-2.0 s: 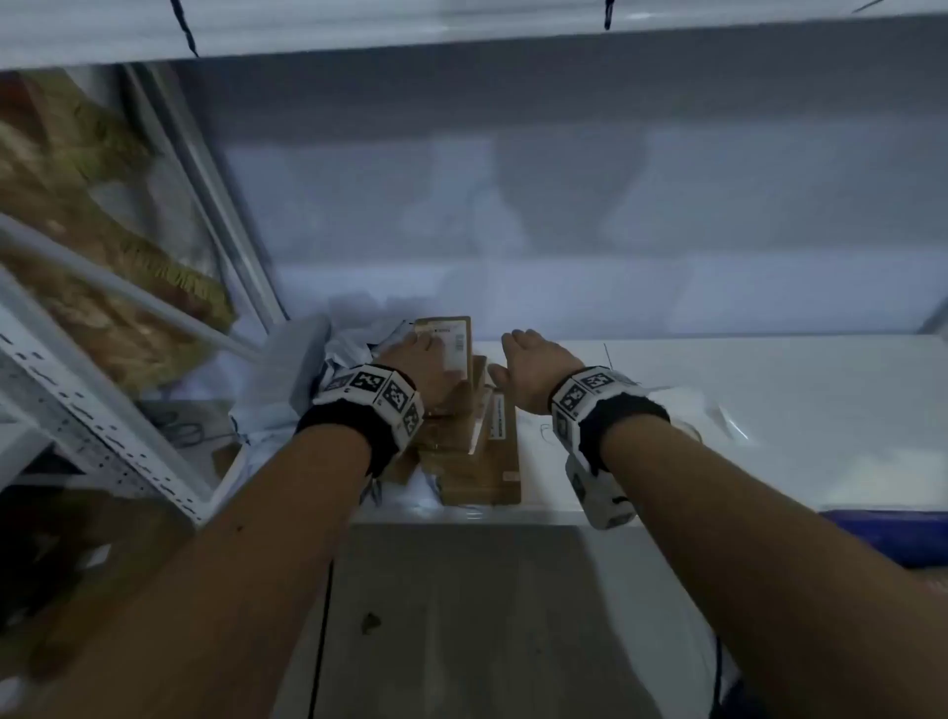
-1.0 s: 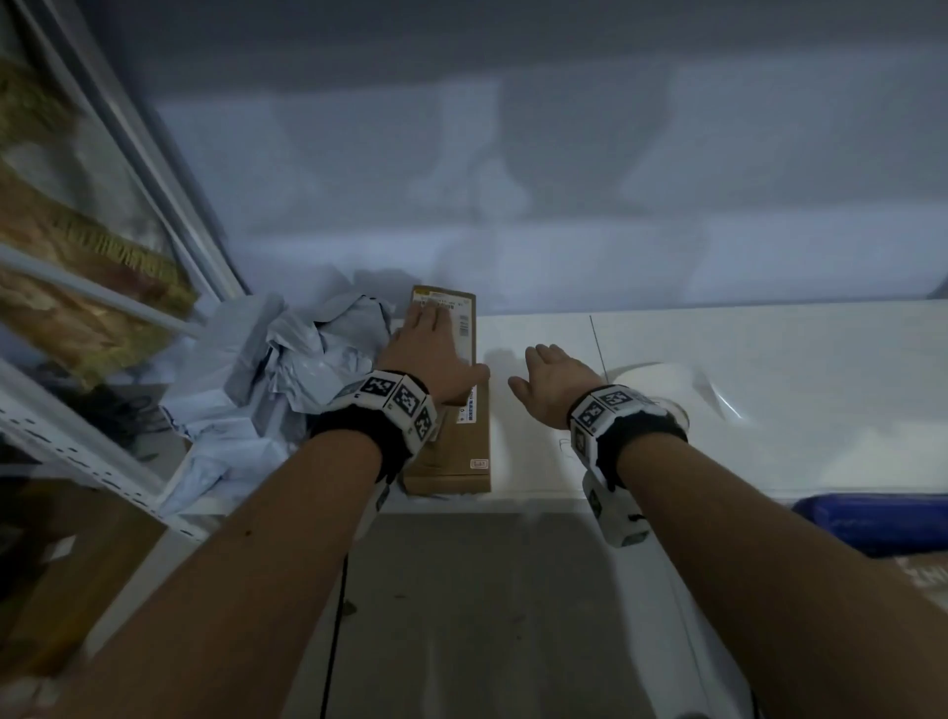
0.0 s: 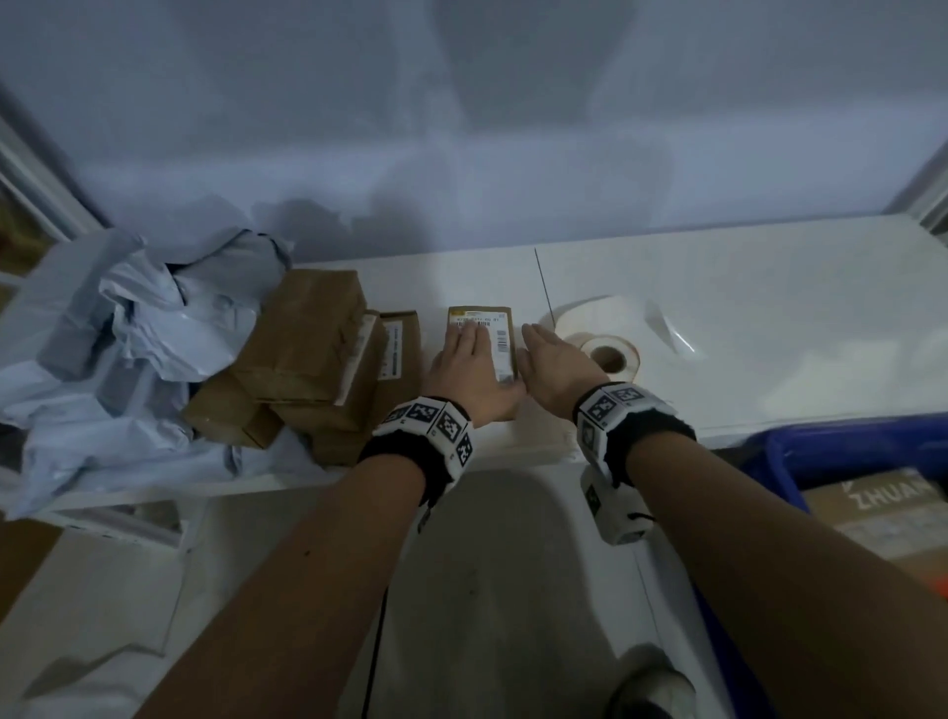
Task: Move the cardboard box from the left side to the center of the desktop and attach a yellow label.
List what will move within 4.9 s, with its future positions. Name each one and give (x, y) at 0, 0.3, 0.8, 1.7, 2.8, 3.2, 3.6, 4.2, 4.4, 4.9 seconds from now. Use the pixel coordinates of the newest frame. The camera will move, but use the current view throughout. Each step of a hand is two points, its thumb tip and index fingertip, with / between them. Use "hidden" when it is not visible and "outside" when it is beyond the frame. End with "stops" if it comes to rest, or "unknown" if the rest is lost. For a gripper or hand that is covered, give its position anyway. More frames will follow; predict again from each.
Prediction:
small flat cardboard box with shipping label: (480, 359) (488, 377) (501, 366) stops
roll of yellow labels: (607, 363) (607, 363) (609, 361) (595, 363) (583, 360) (581, 351) (590, 360) (608, 340) (610, 349) (610, 349)
yellow label with red print: hidden hidden hidden hidden (537, 360) (534, 351) (541, 354) (508, 357) (506, 357) (497, 358)
yellow label with red print: hidden hidden hidden hidden (560, 362) (554, 355) (576, 350) (546, 357) stops
left hand: (521, 369)/(477, 323) (519, 401)/(483, 347) (520, 372)/(494, 340) (520, 367)/(503, 339) (522, 338)/(532, 317) (513, 330)/(529, 321) (531, 351)/(525, 347) (509, 335)/(510, 331) (505, 330)/(511, 326) (478, 344)/(483, 333)
right hand: (526, 351)/(526, 334) (525, 389)/(524, 385) (553, 360)/(564, 331) (572, 374)/(576, 373) (571, 357)/(561, 359) (570, 349)/(557, 347) (589, 341)/(575, 340) (545, 319)/(542, 318) (515, 333)/(519, 342) (562, 333)/(540, 337)

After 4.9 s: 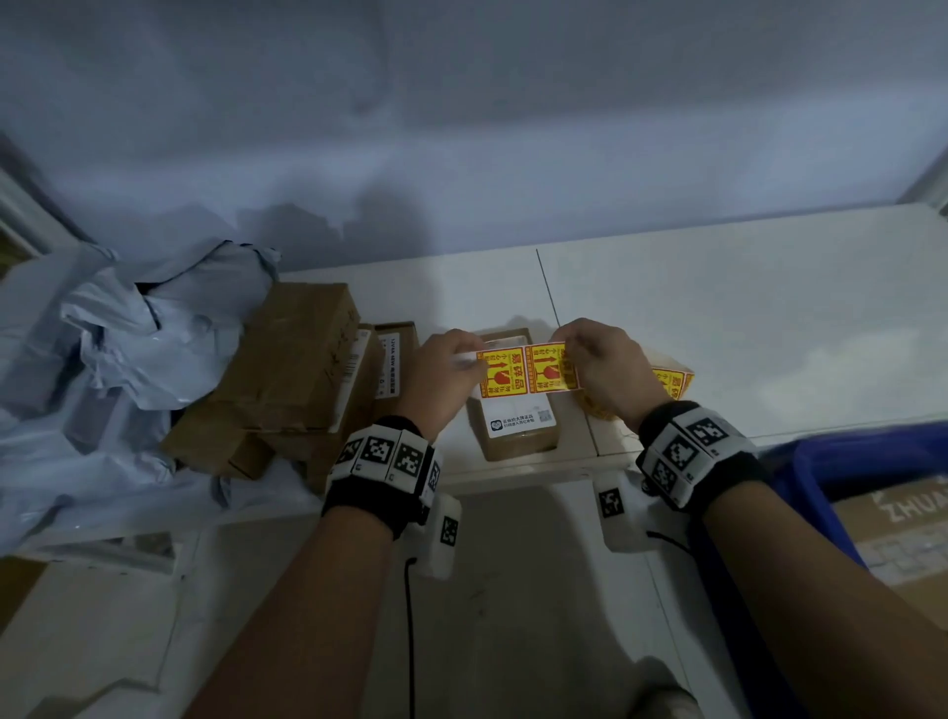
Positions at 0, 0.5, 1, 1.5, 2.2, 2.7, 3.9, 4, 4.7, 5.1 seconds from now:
small flat cardboard box with shipping label: (512, 397) (512, 397) (512, 397) (512, 397) (512, 397) (512, 397) (512, 393) (512, 392) (500, 355) (491, 342)
yellow label with red print: (504, 372) (511, 368) (528, 356) (520, 358) (521, 341) (531, 329) (533, 374) (533, 372) (534, 336) (539, 330)
yellow label with red print: (552, 368) (549, 385) (549, 392) (566, 377) hidden hidden hidden hidden hidden hidden
left hand: (483, 358)/(488, 345) (497, 359)/(503, 334) (533, 357)/(522, 355) (510, 345)/(512, 351) (498, 334)/(504, 337) (505, 336)/(511, 335) (473, 368)/(496, 380) (475, 366)/(498, 378) (479, 368)/(451, 344) (468, 365)/(475, 333)
right hand: (573, 344)/(550, 349) (535, 361)/(532, 369) (538, 359)/(528, 363) (566, 351)/(552, 353) (588, 337)/(587, 319) (563, 314)/(548, 326) (541, 368)/(540, 372) (542, 367)/(538, 373) (544, 333)/(540, 336) (544, 326)/(544, 327)

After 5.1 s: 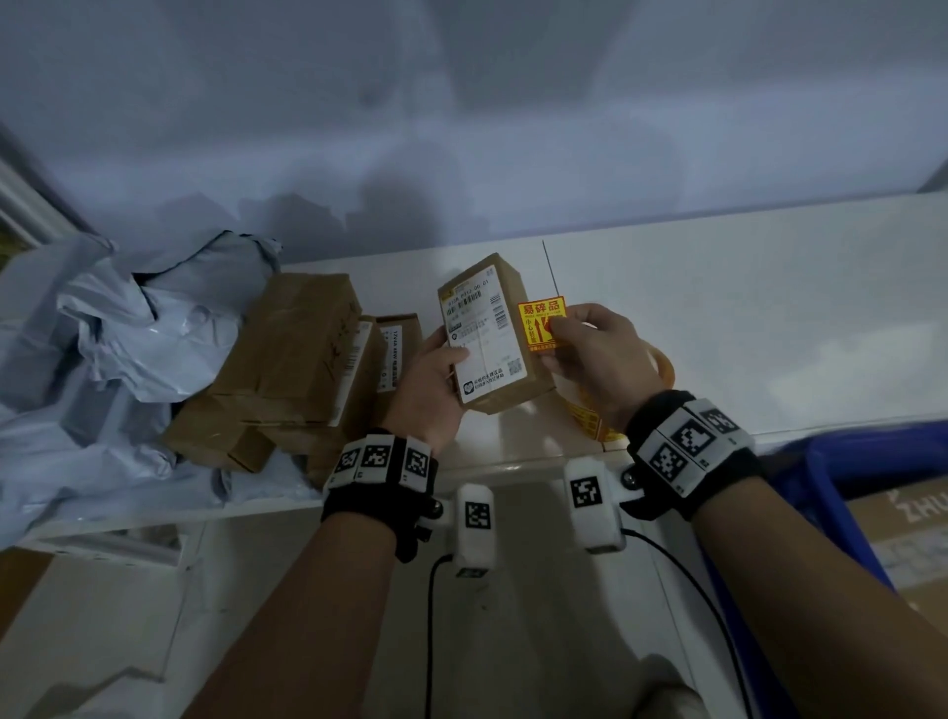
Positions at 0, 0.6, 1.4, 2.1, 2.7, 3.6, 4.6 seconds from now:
yellow label with red print: (544, 323) (530, 329) (524, 340) (533, 348) (515, 341) (530, 342) (518, 339)
left hand: (471, 359)/(478, 326) (484, 341)/(483, 331) (480, 341)/(487, 336) (483, 343)/(488, 337) (476, 337)/(489, 331) (488, 338)/(499, 329) (478, 329)/(489, 330)
right hand: (549, 319)/(549, 320) (534, 326)/(536, 326) (529, 331)/(532, 336) (524, 341)/(540, 343) (515, 331)/(529, 330) (509, 321)/(524, 315) (528, 322)/(514, 314)

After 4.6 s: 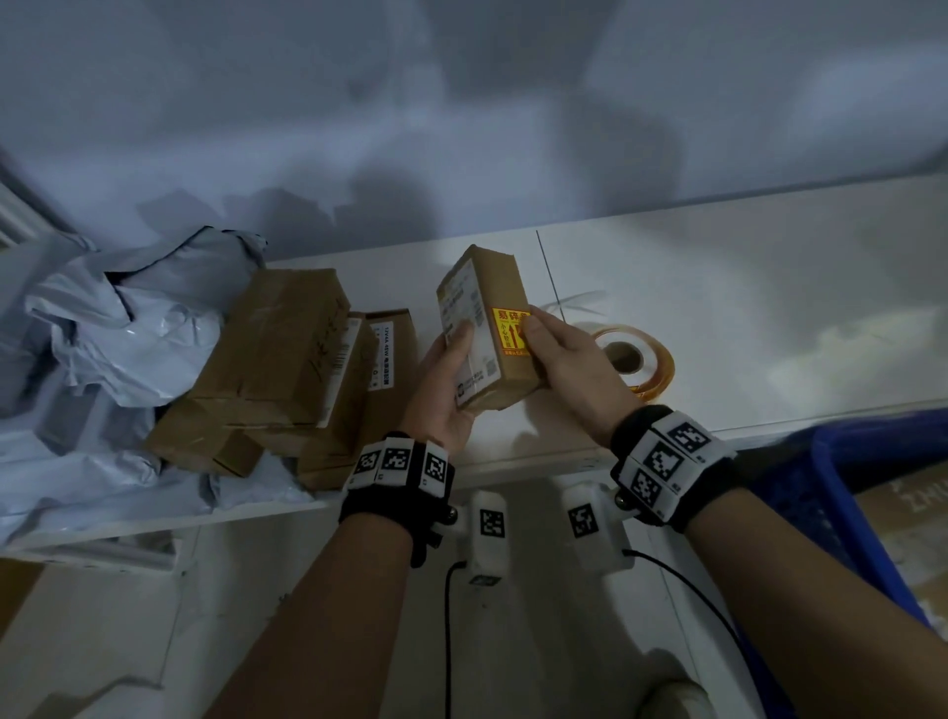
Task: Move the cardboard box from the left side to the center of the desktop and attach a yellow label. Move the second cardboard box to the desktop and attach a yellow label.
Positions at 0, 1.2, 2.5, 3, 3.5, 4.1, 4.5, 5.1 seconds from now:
small flat cardboard box with shipping label: (487, 328) (476, 364) (470, 382) stops
taller cardboard box with handwriting and shipping label: (273, 344) (273, 344) (273, 344) (273, 344) (268, 346) (301, 341) (366, 335) (436, 336)
left hand: (471, 323)/(482, 324) (464, 368)/(470, 350) (298, 285)/(287, 283) (211, 270)/(264, 296) (202, 292)/(228, 304) (241, 302)/(260, 309) (340, 307)/(357, 304) (420, 317)/(438, 319)
right hand: (522, 314)/(508, 306) (498, 366)/(483, 352) (374, 304)/(398, 300) (311, 286)/(338, 285) (283, 325)/(285, 334) (280, 331)/(313, 325) (415, 312)/(390, 321) (480, 324)/(453, 305)

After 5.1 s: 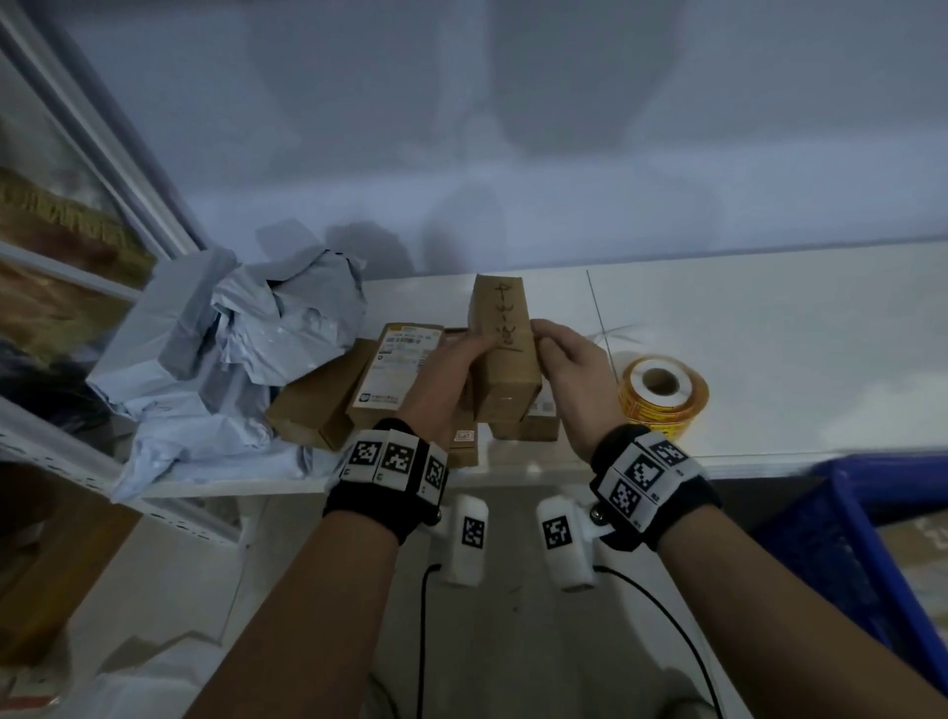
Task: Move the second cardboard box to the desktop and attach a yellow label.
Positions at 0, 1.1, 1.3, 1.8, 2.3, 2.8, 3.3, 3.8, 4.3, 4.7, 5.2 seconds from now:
small flat cardboard box with shipping label: (536, 403) (536, 403) (536, 403) (536, 403) (536, 403) (536, 403) (548, 384) (596, 371) (592, 348) (579, 325) (582, 306)
taller cardboard box with handwriting and shipping label: (505, 347) (522, 369) (522, 363) (525, 367) (531, 368) (532, 366) (533, 360) (582, 349) (576, 326) (564, 306) (554, 293)
roll of yellow labels: (662, 394) (662, 394) (662, 394) (662, 394) (664, 392) (681, 385) stops
left hand: (499, 329)/(508, 334) (511, 363)/(509, 356) (512, 360)/(511, 359) (510, 358)/(503, 356) (528, 349)/(495, 345) (529, 363)/(530, 361) (526, 359)/(528, 358) (572, 348)/(577, 352) (564, 328)/(573, 332) (552, 309)/(561, 313) (542, 300)/(551, 305)
right hand: (545, 338)/(523, 322) (600, 362)/(600, 347) (609, 368)/(613, 352) (612, 380)/(625, 358) (619, 411)/(616, 401) (568, 363)/(545, 392) (573, 383)/(556, 396) (620, 373)/(603, 371) (624, 339)/(596, 352) (612, 317)/(585, 335) (618, 304)/(591, 321)

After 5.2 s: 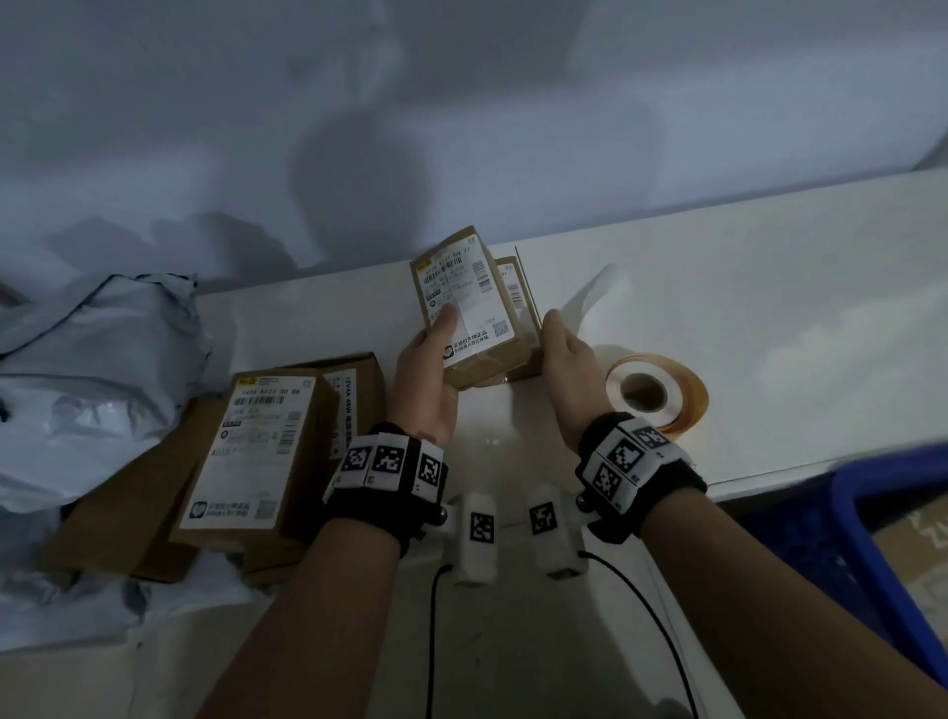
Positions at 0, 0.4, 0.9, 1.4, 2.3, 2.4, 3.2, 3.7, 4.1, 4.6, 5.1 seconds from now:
taller cardboard box with handwriting and shipping label: (468, 307) (452, 370) (462, 500) (482, 488) (490, 499) (490, 499) (490, 499) (490, 499) (490, 499) (490, 499) (495, 484)
yellow label with red print: hidden hidden hidden hidden (536, 416) (526, 402) (518, 419) (493, 406) (499, 422) (508, 445) (536, 438)
left hand: (455, 312)/(471, 312) (448, 362)/(455, 353) (459, 455)/(463, 439) (481, 450)/(456, 422) (493, 419)/(494, 393) (514, 425)/(512, 393) (520, 423)/(537, 387) (472, 408)/(491, 403) (463, 399)/(471, 395) (493, 441)/(490, 374) (474, 448)/(456, 407)
right hand: (557, 308)/(525, 328) (557, 345)/(529, 353) (583, 418)/(588, 393) (588, 421)/(593, 382) (558, 409)/(544, 407) (558, 411)/(536, 404) (530, 409)/(511, 407) (567, 396)/(546, 400) (572, 385)/(569, 354) (504, 420)/(497, 417) (542, 428)/(547, 433)

